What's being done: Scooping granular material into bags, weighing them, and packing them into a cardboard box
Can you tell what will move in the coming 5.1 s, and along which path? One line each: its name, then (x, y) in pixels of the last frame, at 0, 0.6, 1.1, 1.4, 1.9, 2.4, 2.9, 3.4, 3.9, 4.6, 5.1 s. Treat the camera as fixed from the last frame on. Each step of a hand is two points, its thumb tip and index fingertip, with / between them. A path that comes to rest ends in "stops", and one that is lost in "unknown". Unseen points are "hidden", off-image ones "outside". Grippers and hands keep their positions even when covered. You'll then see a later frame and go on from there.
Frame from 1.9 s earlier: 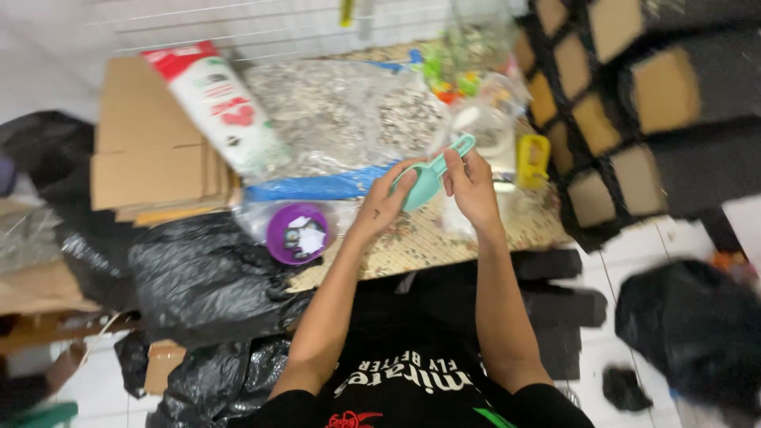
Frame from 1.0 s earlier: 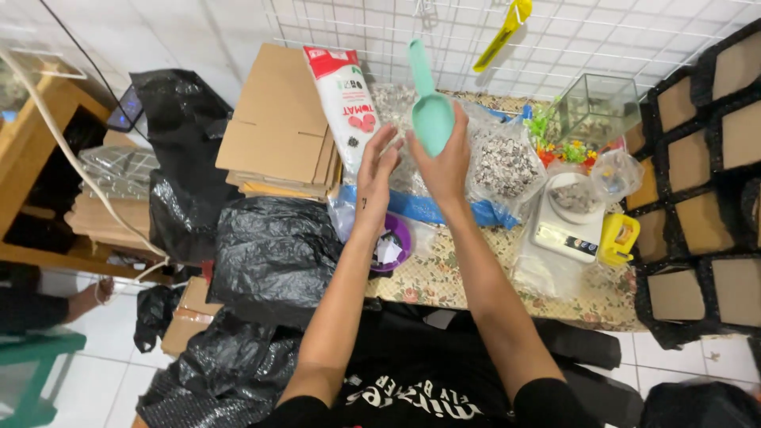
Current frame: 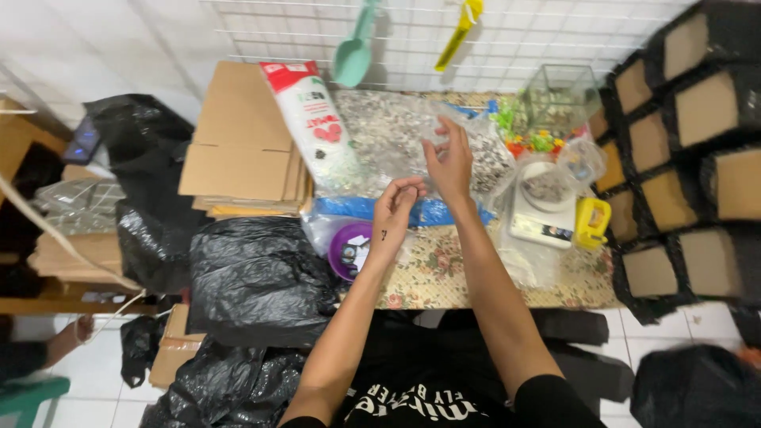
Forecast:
small clear bag of gravel: (558, 178) (558, 178) (565, 168) (494, 172) (458, 147) (446, 167) (457, 183) (437, 183) (443, 185) (451, 166) (455, 167)
left hand: (414, 187)/(421, 180) (482, 198)/(491, 192) (476, 191)/(485, 183) (492, 197)/(476, 162) (440, 157)/(449, 161) (412, 150)/(418, 137) (449, 179)/(460, 152) (411, 149)/(404, 154) (416, 165)/(422, 149) (414, 154)/(411, 137) (437, 159)/(442, 164)
right hand: (427, 142)/(441, 118) (560, 193)/(619, 192) (553, 173)/(560, 177) (498, 164)/(502, 170) (453, 157)/(454, 153) (460, 165)/(453, 167) (466, 159)/(458, 176) (448, 170)/(448, 183) (456, 168)/(454, 186) (479, 157)/(473, 168) (479, 158)/(478, 173)

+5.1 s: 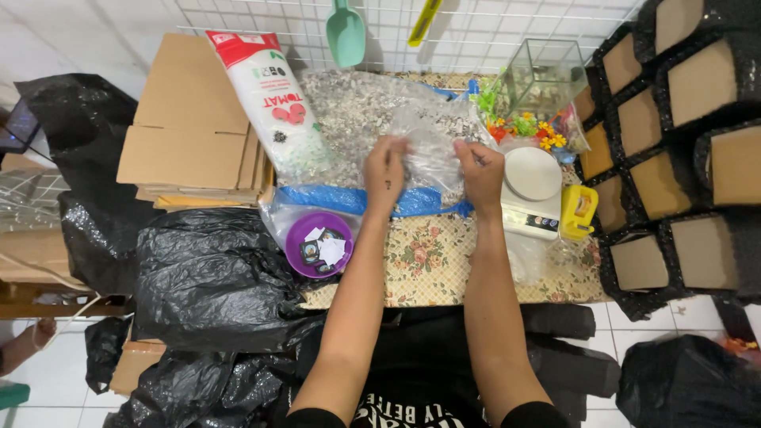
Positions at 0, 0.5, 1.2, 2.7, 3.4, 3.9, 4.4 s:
small clear bag of gravel: (430, 152) (435, 153) (429, 146) (455, 179) (416, 126) (430, 146) (423, 160)
left hand: (409, 143)/(416, 148) (404, 143)/(411, 150) (422, 141)/(413, 126) (451, 169)/(446, 182) (405, 141)/(411, 144) (407, 146)/(416, 143) (383, 150)/(383, 134)
right hand: (457, 142)/(456, 159) (470, 137)/(466, 160) (456, 139)/(445, 152) (456, 146)/(454, 132) (426, 149)/(426, 138) (449, 139)/(439, 145) (440, 152)/(439, 154)

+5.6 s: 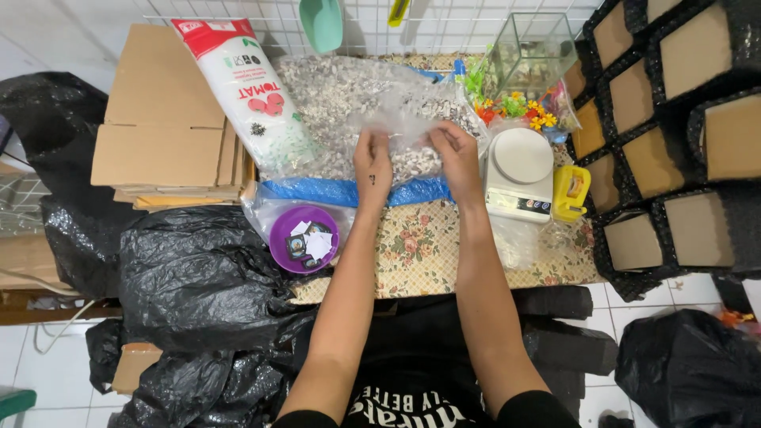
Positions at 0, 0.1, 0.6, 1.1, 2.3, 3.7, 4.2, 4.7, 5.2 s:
small clear bag of gravel: (410, 143) (411, 153) (420, 128) (409, 124) (412, 138) (411, 142) (416, 146) (398, 150) (395, 147)
left hand: (380, 138)/(387, 133) (381, 139)/(393, 143) (412, 150)/(401, 117) (392, 133)/(386, 131) (390, 131)/(395, 125) (391, 135)/(384, 129) (407, 139)/(402, 127) (379, 140)/(377, 130) (389, 153)/(391, 142)
right hand: (431, 128)/(424, 125) (438, 128)/(430, 122) (448, 145)/(442, 110) (430, 131)/(429, 119) (420, 133)/(422, 131) (425, 135)/(428, 131) (433, 127)/(431, 126) (405, 145)/(411, 124) (395, 147)/(391, 143)

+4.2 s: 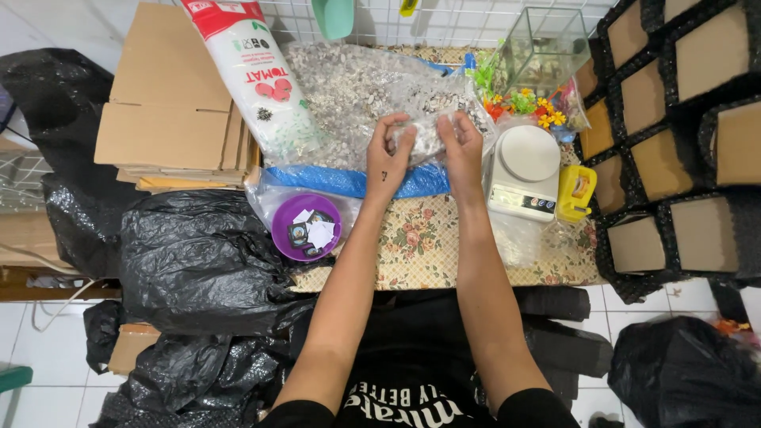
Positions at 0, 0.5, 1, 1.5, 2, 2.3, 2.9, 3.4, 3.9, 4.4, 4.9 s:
small clear bag of gravel: (422, 137) (404, 140) (400, 137) hidden hidden hidden hidden hidden hidden hidden hidden
red and white TOMAT plastic bag pack: (253, 76) (253, 76) (253, 76) (253, 76) (253, 76) (253, 76) (250, 74) (296, 65) (306, 75) (299, 77) (307, 81)
brown cardboard box: (165, 89) (165, 89) (165, 89) (165, 89) (165, 89) (165, 89) (165, 89) (176, 85) (150, 81) (152, 124) (327, 127)
left hand: (414, 129)/(409, 117) (385, 129)/(383, 119) (394, 143)/(396, 132) (383, 211)/(394, 196) (211, 271)/(224, 246) (224, 252)/(225, 233) (194, 211)/(207, 198) (216, 149)/(185, 125) (95, 117)/(102, 123) outside (196, 142)/(224, 141)
right hand: (440, 118)/(438, 117) (411, 136)/(418, 114) (400, 137)/(397, 134) (396, 143)/(390, 140) (378, 155)/(369, 152) (356, 166)/(346, 163) (241, 164)/(237, 116) (330, 118)/(307, 94) (293, 129)/(291, 114) (278, 147)/(293, 88) (431, 112)/(400, 75)

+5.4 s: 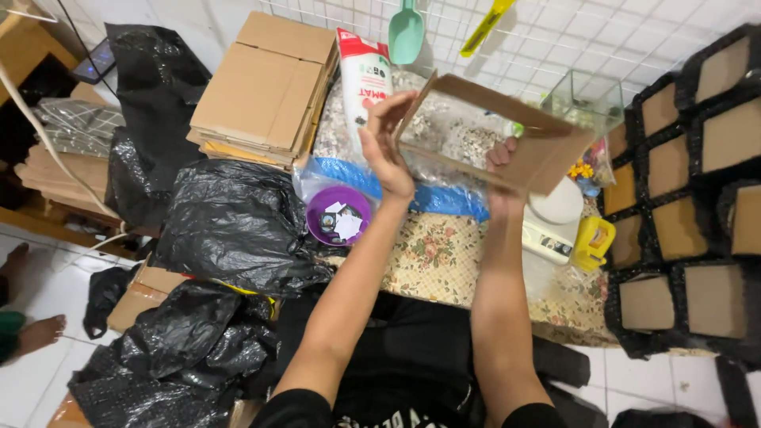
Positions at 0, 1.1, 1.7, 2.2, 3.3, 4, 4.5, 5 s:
brown cardboard box: (487, 137) (491, 132) (483, 134) (480, 135) (475, 126) (475, 122) (477, 118) (473, 91)
left hand: (356, 127)/(404, 94) (445, 148)/(420, 109) (440, 148)/(423, 115) (436, 132)/(436, 120) (430, 128)/(423, 104) (436, 122)/(417, 95) (439, 126)/(414, 100) (487, 160)/(451, 106)
right hand: (538, 148)/(519, 142) (572, 165)/(562, 132) (554, 162)/(538, 125) (537, 149)/(539, 129) (528, 165)/(540, 133) (520, 145)/(540, 128) (525, 142)/(556, 121) (506, 150)/(515, 132)

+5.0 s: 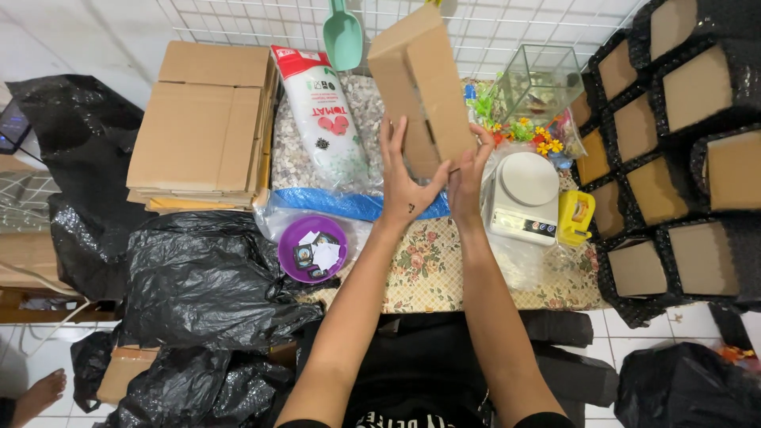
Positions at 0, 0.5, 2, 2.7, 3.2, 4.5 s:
brown cardboard box: (422, 93) (449, 84) (442, 94) (456, 96) (462, 105) (439, 114)
left hand: (449, 165)/(401, 117) (417, 154)/(432, 150) (433, 155)/(453, 151) (461, 168)/(453, 164) (476, 185)/(459, 180) (453, 186)/(426, 153)
right hand: (467, 149)/(473, 127) (445, 150)/(482, 117) (480, 145)/(483, 112) (486, 141)/(479, 116) (491, 137)/(469, 121) (478, 152)/(469, 123)

